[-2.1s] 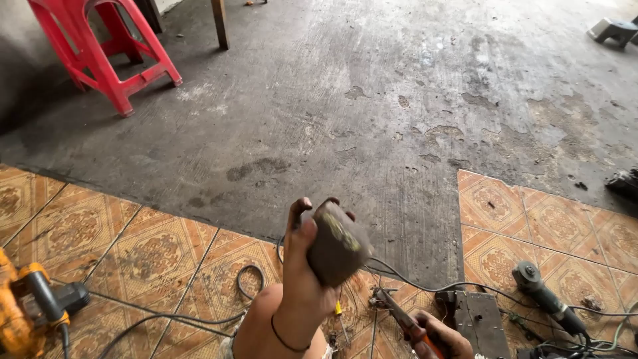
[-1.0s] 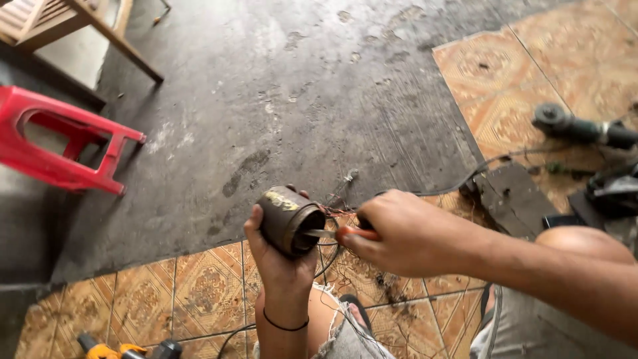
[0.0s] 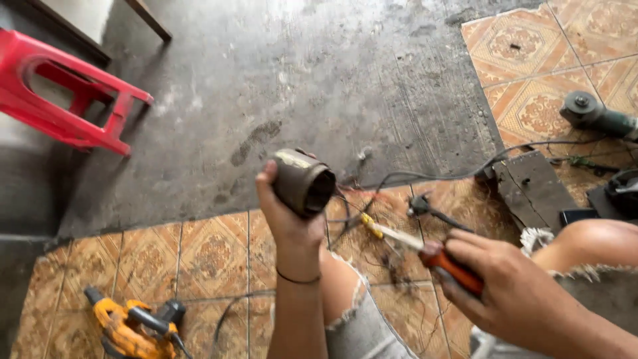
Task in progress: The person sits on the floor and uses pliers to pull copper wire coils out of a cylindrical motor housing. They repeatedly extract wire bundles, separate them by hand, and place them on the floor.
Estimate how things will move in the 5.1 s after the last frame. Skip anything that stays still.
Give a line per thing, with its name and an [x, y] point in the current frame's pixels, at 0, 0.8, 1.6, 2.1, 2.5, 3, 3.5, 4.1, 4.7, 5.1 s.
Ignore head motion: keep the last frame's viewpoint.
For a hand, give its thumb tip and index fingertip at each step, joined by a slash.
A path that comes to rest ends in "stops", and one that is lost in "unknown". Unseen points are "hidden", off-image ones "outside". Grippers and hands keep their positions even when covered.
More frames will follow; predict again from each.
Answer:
dark cylindrical motor housing: [302, 182] [325, 191] [313, 188] [320, 188] [317, 190] [315, 193] [325, 193] [328, 195] [336, 201] [341, 203]
orange-handled needle-nose pliers: [432, 253] [427, 218] [424, 194] [391, 212] [408, 210] [420, 204] [394, 218] [425, 209] [415, 221] [395, 221]
left hand: [273, 167]/[285, 155] [294, 169]/[334, 159] [279, 172]/[316, 159] [286, 170]/[322, 160] [284, 175]/[309, 160] [286, 179]/[308, 162] [301, 177]/[305, 168] [301, 179]/[317, 161] [312, 185]/[313, 166] [334, 192]/[307, 162]
right hand: [433, 277]/[456, 281] [439, 223]/[426, 228] [432, 196]/[428, 213] [389, 216]/[406, 231] [404, 215]/[430, 235] [417, 210]/[463, 223] [394, 224]/[426, 235] [431, 213]/[445, 229] [416, 223]/[419, 237] [394, 227]/[398, 237]

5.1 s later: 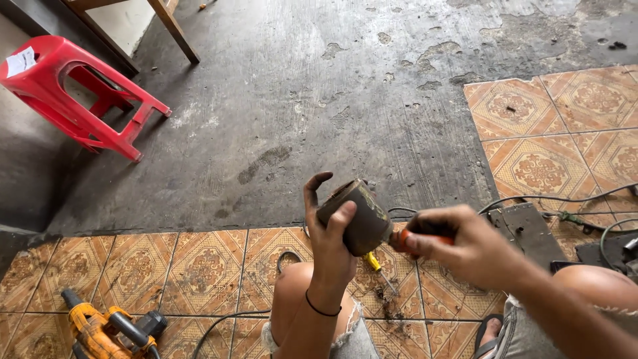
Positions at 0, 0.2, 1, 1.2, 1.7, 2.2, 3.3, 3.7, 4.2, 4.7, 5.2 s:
dark cylindrical motor housing: [356, 216] [366, 228] [390, 275] [401, 270] [398, 267] [395, 274] [432, 263] [401, 253] [409, 279] [411, 265] [394, 240]
orange-handled needle-nose pliers: [403, 239] [410, 263] [569, 286] [507, 291] [429, 262] [401, 276] [427, 276] [544, 294] [467, 261] [455, 261] [470, 267]
left hand: [351, 205]/[328, 177] [387, 234]/[346, 175] [423, 307]/[398, 222] [433, 300]/[406, 224] [433, 284]/[399, 229] [415, 297]/[392, 244] [458, 283]/[440, 231] [432, 274]/[405, 219] [449, 315]/[417, 236] [448, 302]/[417, 219] [434, 270]/[397, 200]
right hand: [402, 244]/[404, 255] [402, 269]/[404, 277] [584, 275]/[555, 277] [515, 312]/[509, 294] [433, 296]/[456, 276] [415, 290]/[429, 302] [431, 303]/[446, 288] [562, 312]/[531, 294] [477, 271]/[451, 243] [478, 273]/[457, 240] [464, 275]/[466, 270]

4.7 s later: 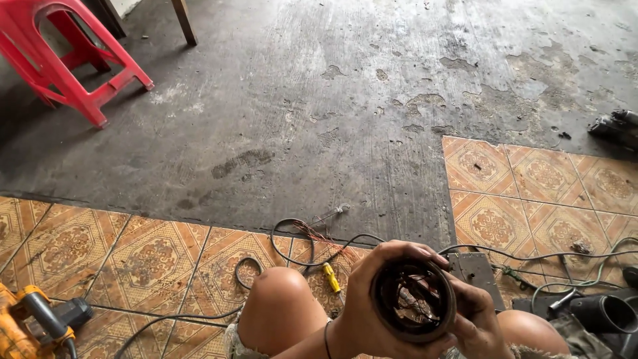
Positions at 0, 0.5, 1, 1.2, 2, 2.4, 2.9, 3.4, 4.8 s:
dark cylindrical motor housing: [413, 297] [395, 270] [375, 284] [385, 293] [390, 304] [388, 302] [388, 301] [391, 300] [380, 291]
orange-handled needle-nose pliers: [427, 297] [438, 305] [475, 299] [474, 318] [426, 306] [425, 304] [425, 306] [424, 307] [466, 326]
left hand: [446, 340]/[423, 254] [431, 306]/[403, 232] [409, 324]/[386, 238] [418, 337]/[399, 247] [423, 353]/[408, 260] [425, 349]/[406, 259] [426, 348]/[407, 259] [428, 346]/[412, 259] [417, 331]/[395, 248]
right hand: [447, 312]/[431, 277] [432, 312]/[433, 308] [474, 307]/[462, 293] [472, 324]/[487, 334] [444, 340]/[422, 301] [445, 331]/[423, 295] unknown

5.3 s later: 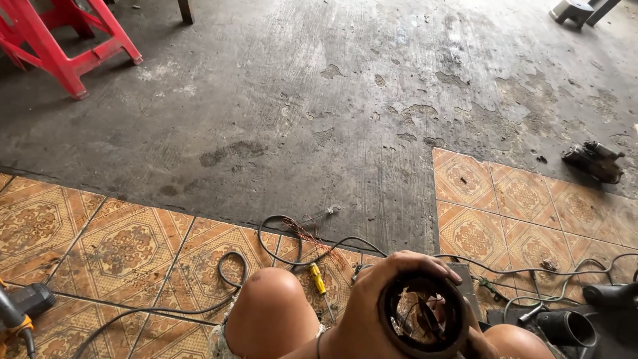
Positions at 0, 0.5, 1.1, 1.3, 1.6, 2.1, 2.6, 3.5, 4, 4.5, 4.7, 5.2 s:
dark cylindrical motor housing: [423, 312] [419, 311] [313, 232] [329, 274] [348, 346] outside outside [263, 355] [264, 357] outside outside outside
orange-handled needle-nose pliers: [441, 326] [430, 318] outside outside outside outside [346, 350] outside stops
left hand: [464, 334]/[449, 274] [457, 357]/[443, 270] [299, 222]/[306, 203] [297, 272]/[318, 241] [343, 346]/[343, 311] outside/[319, 348] outside/[324, 343] [229, 358]/[267, 318] outside/[258, 321] outside/[267, 344] outside/[267, 342] outside/[271, 345]

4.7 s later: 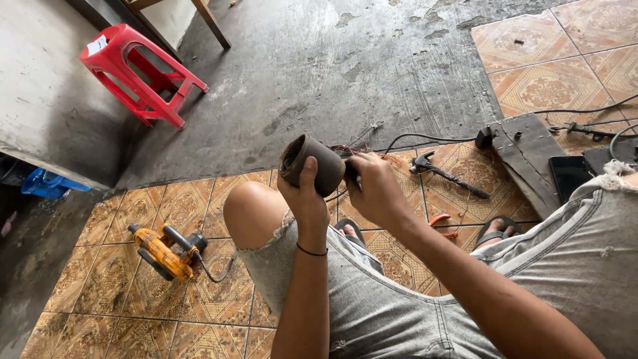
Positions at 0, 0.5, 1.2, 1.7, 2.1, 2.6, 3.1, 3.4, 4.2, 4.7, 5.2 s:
dark cylindrical motor housing: [312, 166] [303, 164] [288, 163] [308, 162] [306, 164] [325, 174] [370, 236] [384, 246] [413, 238] [413, 226] [408, 227]
left hand: [309, 152]/[297, 155] [278, 152]/[295, 149] [260, 155]/[283, 145] [297, 159]/[297, 140] [302, 159]/[297, 141] [349, 189]/[311, 146] [399, 270]/[374, 201] [400, 256]/[391, 212] [427, 252]/[425, 207] [434, 245]/[425, 198] [426, 254]/[416, 198]
right hand: [344, 178]/[344, 175] [328, 188]/[344, 205] [329, 193]/[329, 173] [342, 180]/[339, 193] [339, 197]/[338, 187] [355, 188]/[358, 193] [393, 212]/[385, 193] [467, 230]/[437, 216] [429, 271]/[430, 253] [425, 236]/[422, 232] [427, 220]/[428, 206]

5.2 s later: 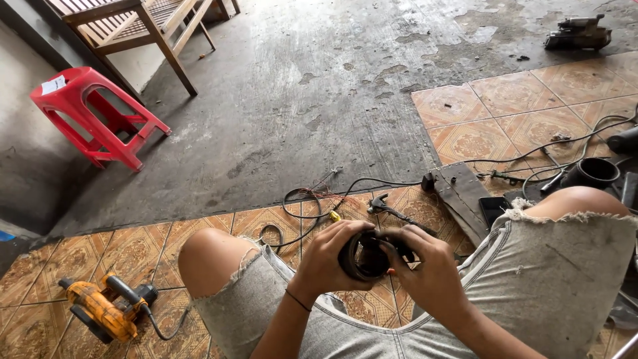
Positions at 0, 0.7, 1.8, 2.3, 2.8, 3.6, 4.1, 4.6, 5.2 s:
dark cylindrical motor housing: [365, 255] [356, 269] [332, 283] [350, 285] [357, 268] [355, 261] [350, 260] [348, 251] [331, 245]
left hand: [381, 280]/[370, 229] [382, 298]/[359, 237] [361, 316]/[337, 247] [368, 318]/[356, 248] [377, 293]/[360, 237] [360, 281]/[363, 241] [364, 282]/[354, 239] [369, 277]/[347, 225] [347, 275]/[325, 218]
right hand: [381, 248]/[381, 236] [399, 259]/[380, 226] [390, 301]/[370, 258] [404, 274]/[370, 271] [397, 270]/[378, 253] [356, 267]/[350, 256] [365, 252]/[367, 250] [375, 244]/[366, 237] [360, 262]/[361, 273]

